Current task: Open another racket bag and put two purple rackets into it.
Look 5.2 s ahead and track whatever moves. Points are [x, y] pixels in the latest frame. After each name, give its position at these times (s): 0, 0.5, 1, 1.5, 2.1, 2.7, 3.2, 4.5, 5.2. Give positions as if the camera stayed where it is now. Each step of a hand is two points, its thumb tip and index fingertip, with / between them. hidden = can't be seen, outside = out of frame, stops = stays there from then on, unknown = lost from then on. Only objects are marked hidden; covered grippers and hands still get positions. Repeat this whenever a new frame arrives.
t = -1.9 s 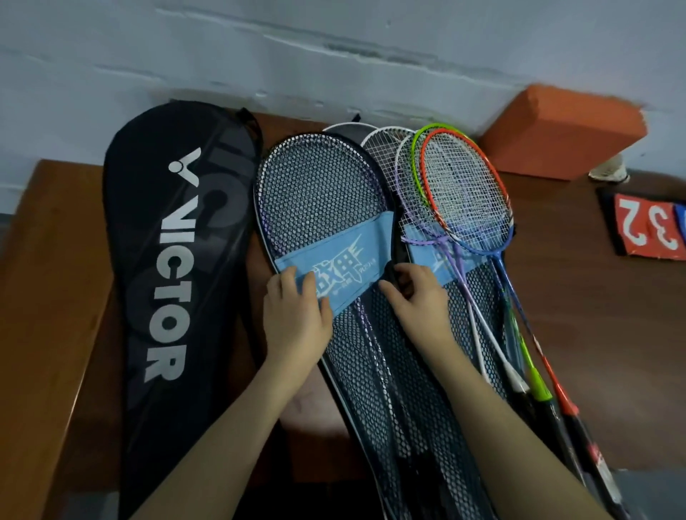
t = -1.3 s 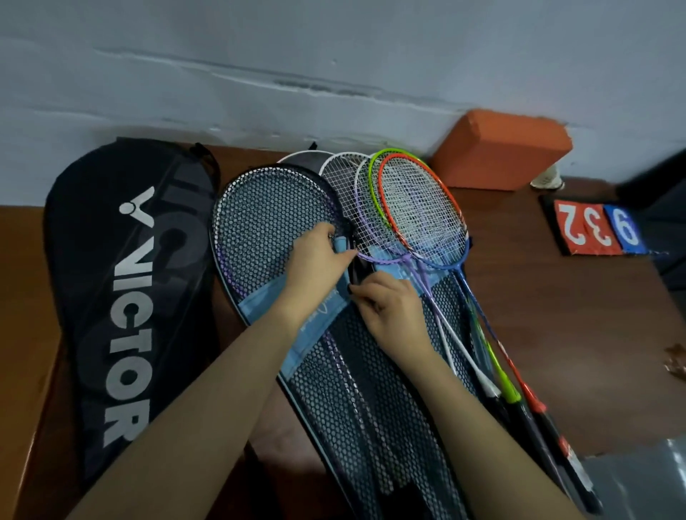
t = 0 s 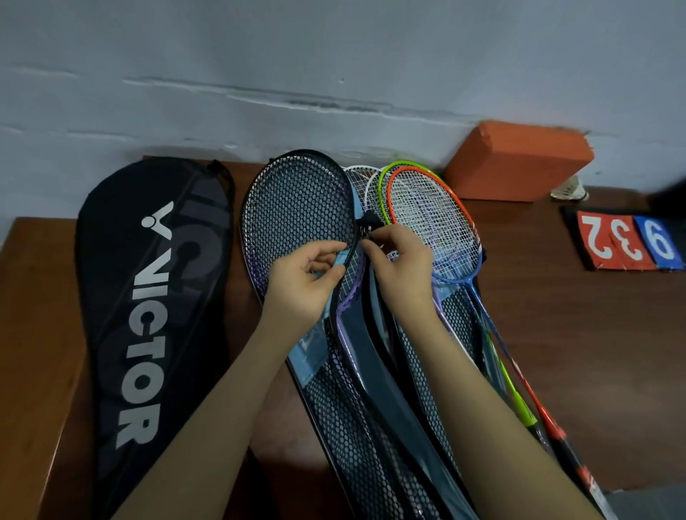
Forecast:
blue mesh racket bag with dark purple rackets: [332, 343] [335, 354] [347, 376] [353, 383] [366, 420] [391, 459] [395, 467] [411, 435] [375, 374]
left hand: [342, 266]/[345, 242] [347, 262]/[347, 241] [368, 325]/[379, 309] [374, 316]/[371, 318] [412, 376]/[403, 374] [458, 479]/[465, 455] [433, 441]/[430, 426] [437, 482]/[423, 437] [398, 445]/[360, 409]
right hand: [363, 238]/[367, 238] [379, 297]/[369, 290] [399, 332]/[388, 326] [428, 386]/[418, 388] [444, 420]/[432, 416] [475, 490]/[465, 489] outside outside/[533, 506] [474, 426]/[459, 395]

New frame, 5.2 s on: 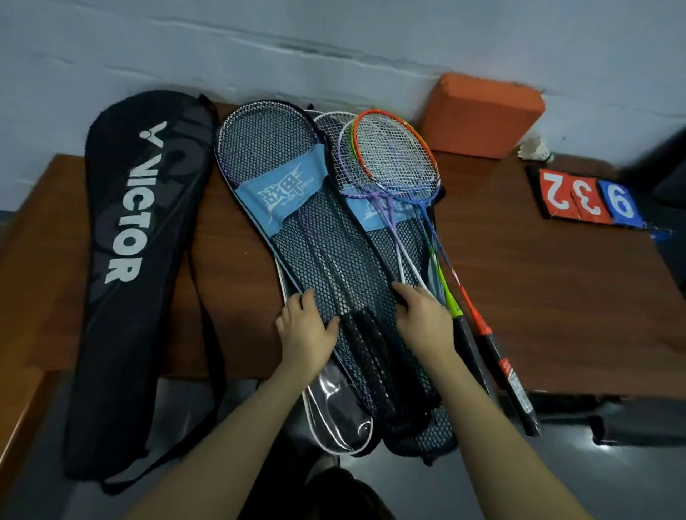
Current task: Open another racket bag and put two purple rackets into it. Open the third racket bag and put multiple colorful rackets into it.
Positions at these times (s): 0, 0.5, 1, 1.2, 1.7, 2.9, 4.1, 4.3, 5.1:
blue mesh racket bag with dark purple rackets: [322, 252] [317, 263] [279, 274] [240, 267] [88, 240] [136, 257] [154, 252] stops
left hand: [336, 312]/[308, 284] [309, 289]/[301, 261] [256, 304]/[256, 267] [204, 290]/[196, 248] [39, 251]/[36, 215] [112, 272]/[92, 240] [255, 273]/[255, 269] [327, 274]/[323, 272] [383, 236]/[370, 214]
right hand: [402, 302]/[393, 279] [353, 302]/[356, 266] [316, 303]/[318, 272] [283, 290]/[284, 258] [131, 249]/[131, 227] [161, 274]/[168, 245] [329, 281]/[339, 270] [382, 283]/[389, 268] [419, 267]/[421, 255]

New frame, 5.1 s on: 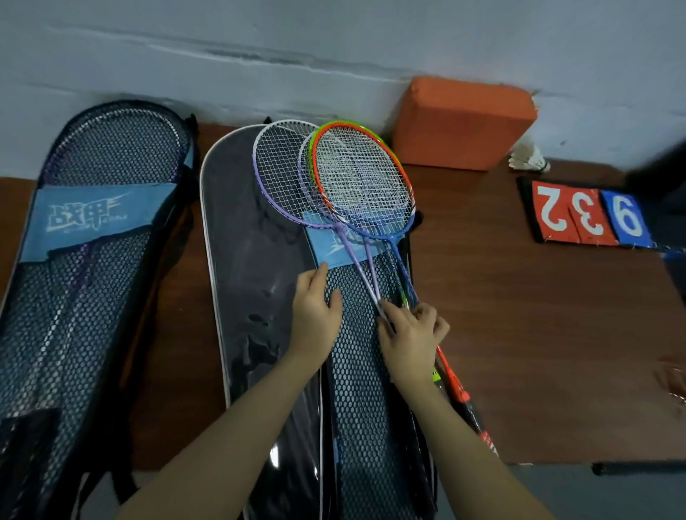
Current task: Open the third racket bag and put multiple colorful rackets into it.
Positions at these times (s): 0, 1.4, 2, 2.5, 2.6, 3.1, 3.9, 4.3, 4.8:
blue mesh racket bag: [362, 322] [292, 341] [255, 335] [264, 332] [276, 345] [285, 358] [275, 360] [265, 344] [277, 318]
pair of lilac and white badminton rackets: [373, 292] [358, 290] stops
left hand: [335, 290]/[321, 261] [253, 271]/[236, 251] [178, 249]/[161, 213] [219, 289]/[209, 260] [249, 311]/[251, 285] [282, 302]/[281, 293] [271, 356]/[248, 305] [197, 320]/[210, 299] [239, 334]/[229, 288]
right hand: [383, 320]/[385, 304] [331, 311]/[327, 292] [283, 289]/[268, 272] [266, 293]/[267, 260] [268, 305]/[274, 274] [288, 354]/[294, 332] [308, 317]/[296, 298] [332, 295]/[321, 281] [315, 307]/[313, 277]

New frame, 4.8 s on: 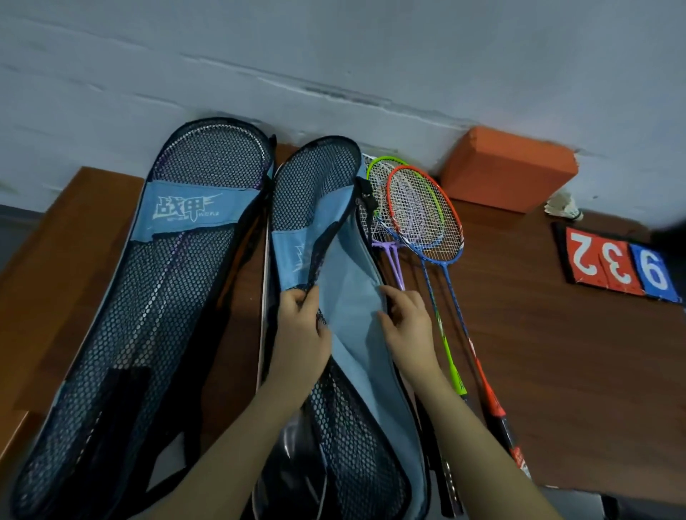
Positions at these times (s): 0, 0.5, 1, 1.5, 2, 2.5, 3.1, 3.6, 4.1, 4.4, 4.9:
blue mesh racket bag: [341, 316] [355, 314] [364, 317] [359, 318] [368, 308] [365, 301] [362, 302] [362, 305] [392, 323] [383, 323] [351, 310]
pair of orange and green badminton rackets: [448, 313] [450, 313] [444, 305] [441, 298] [481, 307] [484, 349] [492, 376] [491, 405] [445, 373] [410, 330] [378, 298]
left hand: [316, 323]/[313, 283] [363, 308]/[353, 271] [366, 310]/[354, 277] [366, 306]/[352, 269] [382, 289]/[368, 257] [380, 254]/[369, 240] [383, 271]/[370, 248] [385, 281]/[379, 261] [399, 310]/[396, 291] [388, 312]/[385, 297] [353, 293]/[355, 283]
right hand: [380, 310]/[380, 284] [462, 328]/[469, 320] [447, 320]/[446, 309] [433, 303]/[440, 278] [470, 316]/[480, 284] [474, 365]/[480, 333] [487, 390]/[483, 355] [484, 421]/[477, 386] [435, 384]/[435, 358] [399, 332]/[403, 316] [370, 312]/[376, 293]

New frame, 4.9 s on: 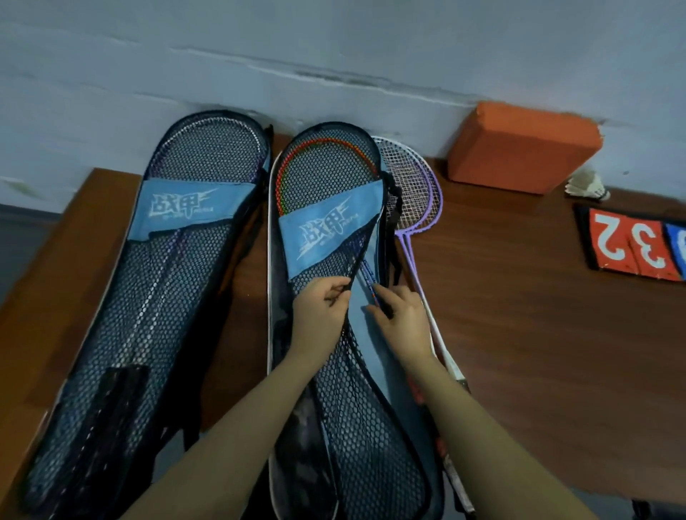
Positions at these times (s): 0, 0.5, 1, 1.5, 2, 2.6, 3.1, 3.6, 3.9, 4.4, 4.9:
blue mesh racket bag: [345, 306] [342, 313] [346, 319] [351, 330] [347, 366] [310, 336] [301, 322] [315, 346] [328, 354] [372, 384] [409, 403]
pair of orange and green badminton rackets: [375, 292] [393, 328] [409, 344] [414, 359] [378, 363] [336, 353] [326, 334] [341, 328] [352, 324] [383, 332] [394, 350]
left hand: [346, 288]/[349, 277] [397, 377]/[387, 347] [411, 441]/[397, 412] [402, 440]/[404, 417] [384, 455]/[396, 440] [333, 458]/[335, 430] [343, 476]/[330, 426] [331, 448]/[328, 407] [354, 423]/[347, 382] [403, 409]/[398, 370] outside/[456, 515]
right hand: [368, 307]/[375, 286] [421, 388]/[424, 368] [439, 469]/[453, 401] [440, 484]/[458, 420] [404, 488]/[416, 442] [371, 488]/[360, 460] [356, 422]/[352, 424] [390, 430]/[389, 433] [404, 483]/[407, 445] outside/[469, 491] outside

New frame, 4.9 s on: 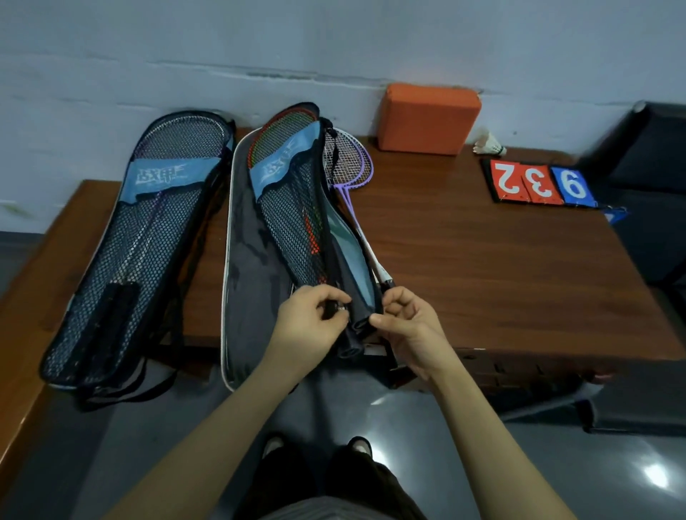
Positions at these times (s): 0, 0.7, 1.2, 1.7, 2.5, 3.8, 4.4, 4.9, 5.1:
blue mesh racket bag: [311, 220] [325, 226] [331, 227] [337, 230] [320, 222] [294, 214] [290, 202] [283, 201] [285, 205]
pair of orange and green badminton rackets: [311, 212] [325, 211] [327, 214] [335, 221] [327, 225] [304, 226] [301, 218] stops
left hand: [347, 310]/[353, 297] [355, 323]/[357, 319] [376, 334]/[371, 297] [374, 328]/[373, 310] [299, 216]/[293, 218] [308, 185]/[308, 183] [290, 167]/[291, 169] [282, 173]/[281, 172] [287, 175]/[283, 174]
right hand: [366, 324]/[381, 305] [389, 318]/[382, 307] [391, 327]/[386, 318] [405, 330]/[409, 328] [347, 217]/[353, 220] [295, 208]/[296, 208] [318, 155]/[324, 146] [318, 156]/[314, 151] [323, 157]/[319, 154]

